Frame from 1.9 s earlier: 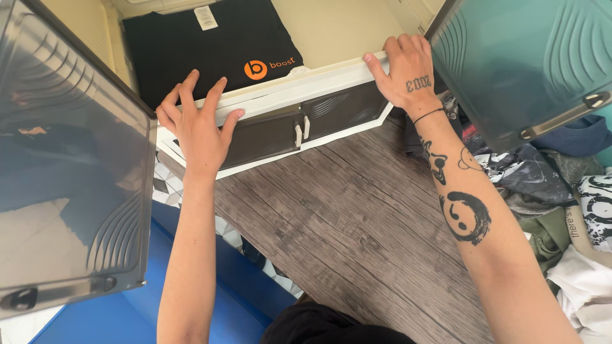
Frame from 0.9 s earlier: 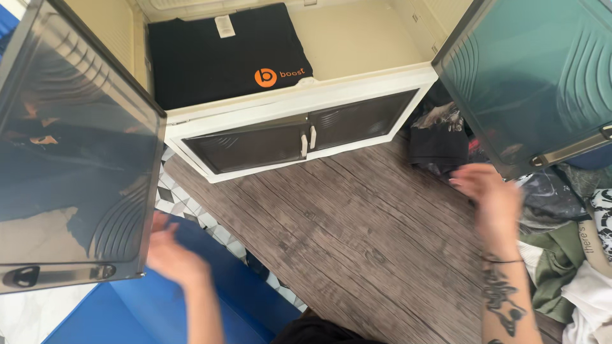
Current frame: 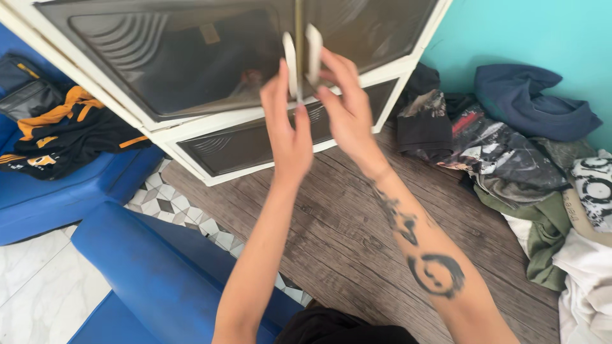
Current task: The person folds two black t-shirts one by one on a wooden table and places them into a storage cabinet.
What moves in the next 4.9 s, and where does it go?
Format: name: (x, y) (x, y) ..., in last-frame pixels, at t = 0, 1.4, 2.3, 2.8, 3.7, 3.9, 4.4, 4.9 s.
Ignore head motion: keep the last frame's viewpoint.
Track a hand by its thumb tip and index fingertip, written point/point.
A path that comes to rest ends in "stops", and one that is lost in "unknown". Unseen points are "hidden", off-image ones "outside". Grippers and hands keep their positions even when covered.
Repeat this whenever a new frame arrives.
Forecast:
large smoky left cabinet door: (177, 55) (254, 70) stops
large smoky right cabinet door: (368, 33) (354, 11) stops
black Peaky Blinders t-shirt: (502, 151) (502, 151) (414, 317) outside outside (537, 311) (494, 251) outside
left hand: (298, 105)/(282, 65) (340, 214)/(345, 200) (387, 288)/(386, 275) (374, 319)/(395, 298) (491, 311)/(494, 264) (516, 292)/(508, 239) (492, 250)/(480, 218) (399, 327)/(431, 331)
right hand: (323, 91)/(322, 50) (489, 202)/(514, 191) (408, 335)/(412, 321) outside/(454, 327) outside (605, 304)/(597, 263) (494, 327)/(505, 326) unknown

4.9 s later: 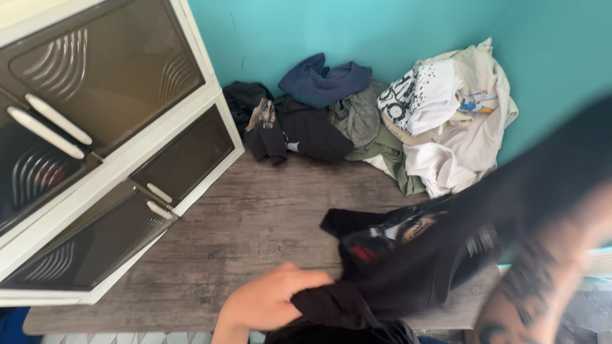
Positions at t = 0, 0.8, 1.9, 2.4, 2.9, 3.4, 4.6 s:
black Peaky Blinders t-shirt: (430, 253) (319, 229) (329, 221) (326, 215) (329, 204) (331, 191) (296, 175)
cream t-shirt with lettering: (404, 135) (404, 135) (404, 135) (404, 135) (404, 135) (404, 135) (369, 193)
left hand: (300, 298)/(321, 281) (241, 282)/(220, 285) (264, 284)/(253, 257) (264, 269)/(253, 248) (263, 245)/(254, 236) (286, 178)/(284, 171) (294, 247)/(293, 239)

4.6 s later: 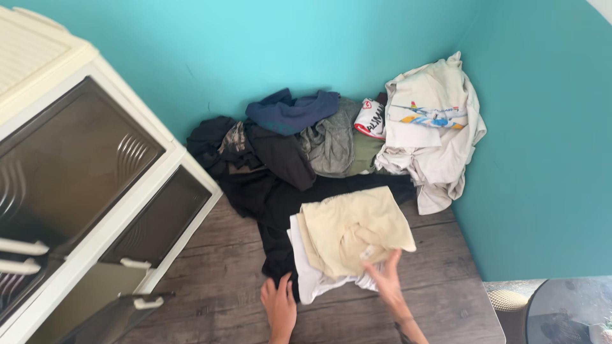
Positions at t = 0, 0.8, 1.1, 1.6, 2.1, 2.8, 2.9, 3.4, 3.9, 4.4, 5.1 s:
black Peaky Blinders t-shirt: (282, 212) (307, 213) (305, 208) (304, 212) (314, 224) (324, 278) (327, 285) (322, 255) (324, 261) (325, 260) (330, 267)
cream t-shirt with lettering: (356, 229) (412, 9) (406, 42) (361, 68) (361, 105) stops
white t-shirt with black splatter print: (311, 272) (393, 63) (452, 99) stops
left hand: (289, 284)/(287, 275) (293, 278)/(292, 270) (291, 276)/(289, 268) (289, 277)/(287, 271) (258, 287)/(262, 283) outside/(204, 342) outside/(204, 341) (282, 274)/(271, 247) (311, 324)/(302, 295) (317, 340)/(318, 332) (325, 336)/(320, 324)
right hand: (368, 260)/(390, 240) outside outside (390, 77)/(400, 66) (367, 251)/(368, 223) (425, 330)/(418, 309) (437, 320)/(434, 305) (389, 241)/(400, 217) (403, 295)/(420, 273) (436, 286)/(448, 281) (390, 302)/(399, 279)

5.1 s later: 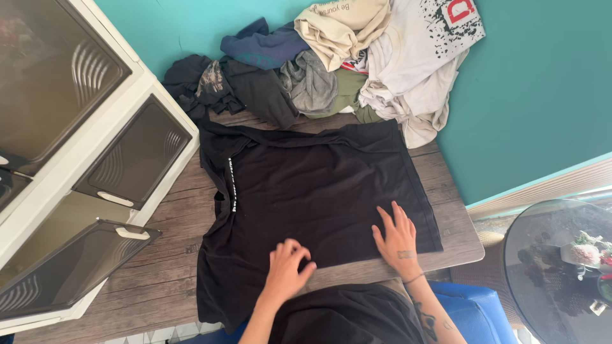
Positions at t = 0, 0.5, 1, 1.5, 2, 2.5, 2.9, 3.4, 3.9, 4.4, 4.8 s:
black Peaky Blinders t-shirt: (314, 203) (305, 203) (305, 204) (303, 202) (305, 201) (305, 202) (305, 202) (301, 198) (305, 202) (305, 202) (309, 207)
left hand: (310, 265)/(306, 255) (243, 242)/(228, 222) (294, 247)/(284, 223) (270, 250)/(249, 222) (246, 250)/(210, 226) (308, 248)/(296, 215) (354, 258)/(356, 229) (369, 259)/(385, 244) (325, 221)/(320, 195) (219, 278)/(193, 267) (218, 305)/(211, 307)
right hand: (373, 230)/(381, 209) (396, 221)/(412, 198) (326, 236)/(329, 209) (383, 227)/(387, 205) (387, 226)/(415, 196) (366, 213)/(374, 188) (362, 202)/(357, 182) (370, 173)/(368, 152) (374, 216)/(385, 192) (423, 223)/(429, 209) (430, 247)/(450, 245)

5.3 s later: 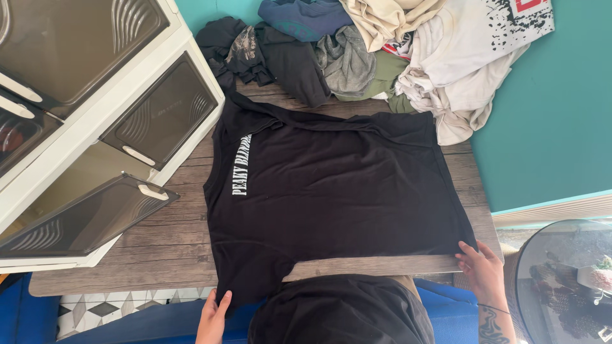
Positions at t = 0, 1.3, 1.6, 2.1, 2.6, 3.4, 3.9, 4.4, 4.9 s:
black Peaky Blinders t-shirt: (330, 189) (329, 168) (326, 167) (335, 179) (333, 179) (326, 177) stops
left hand: (229, 292)/(226, 287) (223, 211)/(212, 210) (217, 211)/(212, 212) (221, 221)/(216, 222) (223, 236)/(210, 227) (227, 240)/(215, 226) (224, 226)/(218, 217) (222, 225)/(215, 220) (234, 222)/(229, 217)
right hand: (464, 246)/(474, 241) (448, 202)/(462, 198) (449, 200)/(462, 195) (460, 214)/(471, 202) (299, 201)/(302, 184) (262, 154)/(264, 151) (271, 155)/(274, 143) (282, 150)/(280, 141) (254, 155)/(257, 137)

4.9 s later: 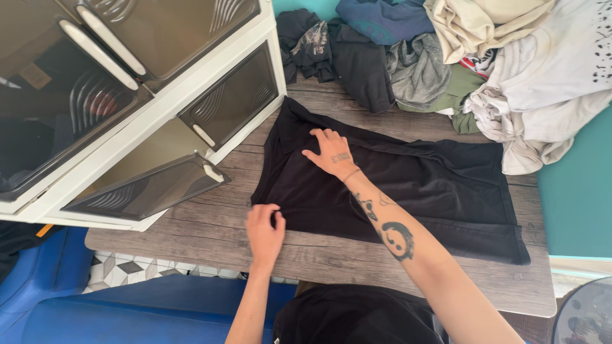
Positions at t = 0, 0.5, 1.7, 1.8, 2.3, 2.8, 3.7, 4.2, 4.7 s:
left hand: (277, 215)/(274, 209) (262, 222)/(258, 213) (258, 223)/(262, 215) (273, 219)/(276, 210) (328, 227)/(320, 199) (329, 228)/(321, 198) (335, 229)/(327, 198) (371, 212)/(366, 209) (368, 205)/(367, 201)
right hand: (308, 153)/(315, 135) (318, 155)/(313, 144) (360, 241)/(358, 233) (354, 224)/(352, 217) (333, 197)/(338, 173) (466, 229)/(468, 215) (510, 227)/(525, 225) (514, 228)/(525, 231) (508, 229)/(522, 230)

